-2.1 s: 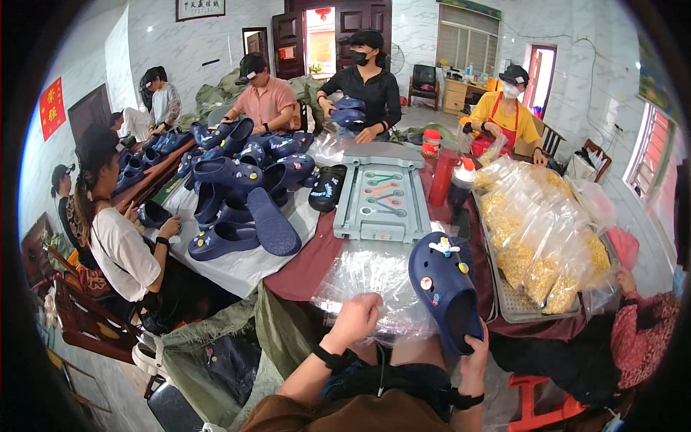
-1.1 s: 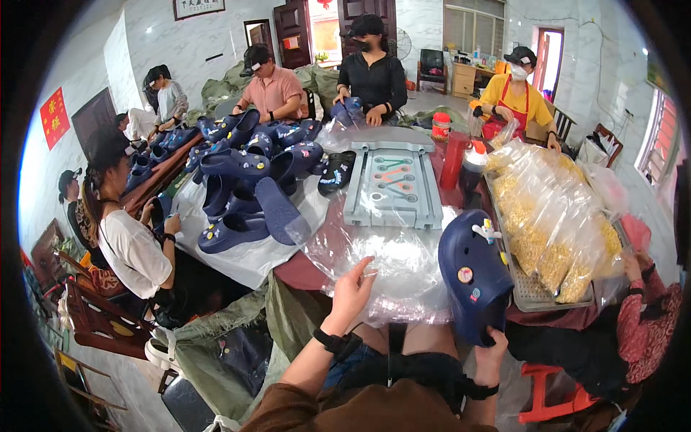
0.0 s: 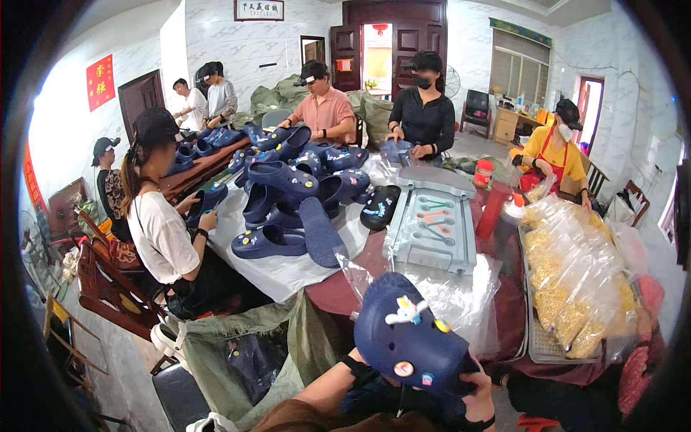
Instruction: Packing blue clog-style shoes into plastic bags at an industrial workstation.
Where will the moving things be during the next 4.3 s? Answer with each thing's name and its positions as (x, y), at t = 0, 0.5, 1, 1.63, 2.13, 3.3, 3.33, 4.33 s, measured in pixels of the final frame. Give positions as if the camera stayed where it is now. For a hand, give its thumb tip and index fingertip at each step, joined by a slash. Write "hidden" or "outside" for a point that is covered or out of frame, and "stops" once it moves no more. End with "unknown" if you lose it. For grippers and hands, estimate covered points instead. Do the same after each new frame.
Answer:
pair of navy clogs with charms: (410, 337) (440, 364) (442, 371) (453, 350) (456, 344) (455, 339) (457, 340) (452, 343)
clear plastic bag: (362, 281) (388, 284) (398, 290) (394, 285) (410, 272) (412, 264) (415, 264) (413, 272)
left hand: (400, 341)/(401, 323) (409, 331)/(410, 313) (408, 308)/(408, 293) (409, 310)/(419, 296) (417, 321)/(426, 302) (421, 326)/(429, 308) (423, 328)/(431, 309) (395, 324)/(372, 305)
right hand: (463, 386)/(457, 350) (493, 404)/(490, 365) (497, 401)/(496, 367) (485, 389)/(500, 361) (476, 385)/(496, 361) (472, 385)/(493, 362) stops

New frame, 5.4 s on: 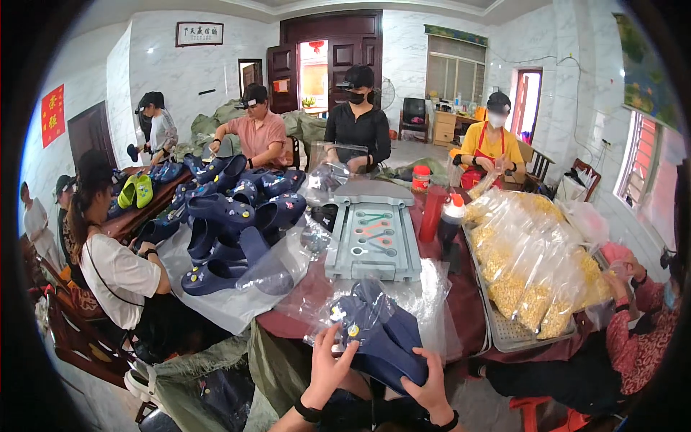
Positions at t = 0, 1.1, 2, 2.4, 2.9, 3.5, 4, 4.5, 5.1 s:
pair of navy clogs with charms: (381, 335) (378, 333) (342, 324) (336, 318) (331, 320) (379, 312) (387, 316) (391, 309) (381, 311)
clear plastic bag: (313, 286) (311, 296) (311, 276) (311, 274) (310, 274) (381, 300) (390, 300) (388, 302) (381, 311)
left hand: (355, 345)/(336, 325) (344, 356)/(345, 351) (324, 360)/(310, 345) (349, 372)/(301, 327) (338, 369)/(306, 337) (387, 362)/(358, 325) (343, 327)/(321, 303) (360, 349)/(361, 347) (362, 379)/(343, 345)
right hand: (404, 378)/(416, 351) (403, 372)/(418, 348) (345, 385)/(360, 342) (352, 367)/(344, 340) (379, 315)/(382, 314) (400, 362)/(403, 362) (377, 384)/(392, 344) (366, 367)/(381, 335) (404, 363)/(429, 339)

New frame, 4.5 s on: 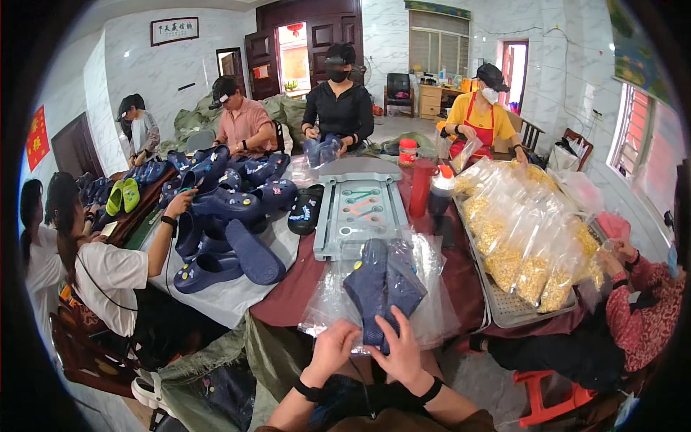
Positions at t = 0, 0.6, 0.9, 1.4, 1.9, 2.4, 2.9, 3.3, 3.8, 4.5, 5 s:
pair of navy clogs with charms: (384, 289) (374, 292) (375, 293) (375, 290) (374, 288) (370, 289) (370, 293) stops
clear plastic bag: (380, 283) (374, 292) (375, 293) (375, 295) (368, 295) (366, 299) (370, 302) (368, 297) (365, 302) stops
left hand: (356, 333)/(356, 331) (361, 364)/(337, 330) (384, 360)/(377, 327) (388, 349)/(373, 321) (344, 345)/(334, 329) (337, 351)/(338, 341) (356, 356)/(332, 326) (366, 347)/(344, 318) (358, 345)/(338, 326) (341, 345)/(333, 327) (349, 354)/(324, 327)
right hand: (364, 351)/(375, 318) (401, 346)/(425, 319) (408, 330)/(424, 305) (411, 346)/(413, 327) (374, 353)/(373, 325) (363, 342)/(379, 321) (396, 353)/(411, 328) (393, 345)/(419, 309) (395, 347)/(421, 311) (374, 355)/(387, 345) (383, 351)/(398, 350)

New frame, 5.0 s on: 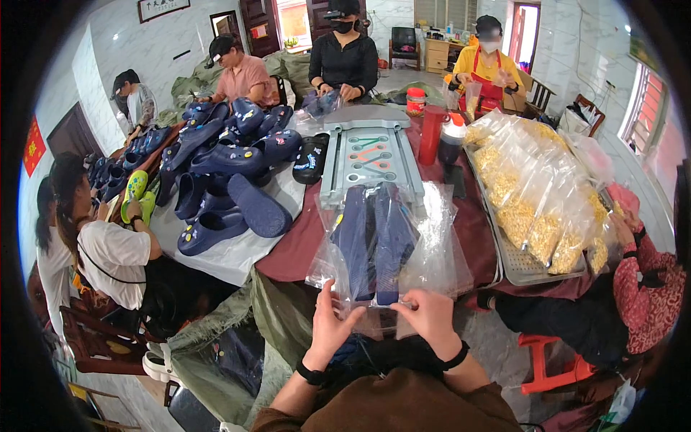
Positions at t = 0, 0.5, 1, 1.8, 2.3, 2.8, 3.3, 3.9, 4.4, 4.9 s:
pair of navy clogs with charms: (374, 242) (374, 240) (379, 237) (383, 238) (384, 242) (384, 243) (382, 243) (375, 250) (382, 278) (376, 288)
clear plastic bag: (374, 252) (374, 251) (379, 249) (378, 250) (383, 253) (381, 250) (380, 249) (375, 257) (380, 280) (375, 288)
left hand: (358, 309)/(332, 280) (383, 310)/(345, 270) (379, 300)/(352, 269) (336, 296)/(330, 275) (348, 286)/(331, 259) (364, 292)/(363, 273) (392, 312)/(345, 266) (371, 308)/(331, 274) (353, 314)/(354, 307) (372, 325)/(362, 305)
right hand: (393, 305)/(408, 304) (427, 286)/(457, 258) (419, 293)/(448, 262) (399, 288)/(426, 254) (451, 301)/(449, 279) (397, 316)/(403, 288) (377, 326)/(379, 289) (400, 300)/(407, 275) (403, 330)/(418, 294) (397, 345)/(412, 306)

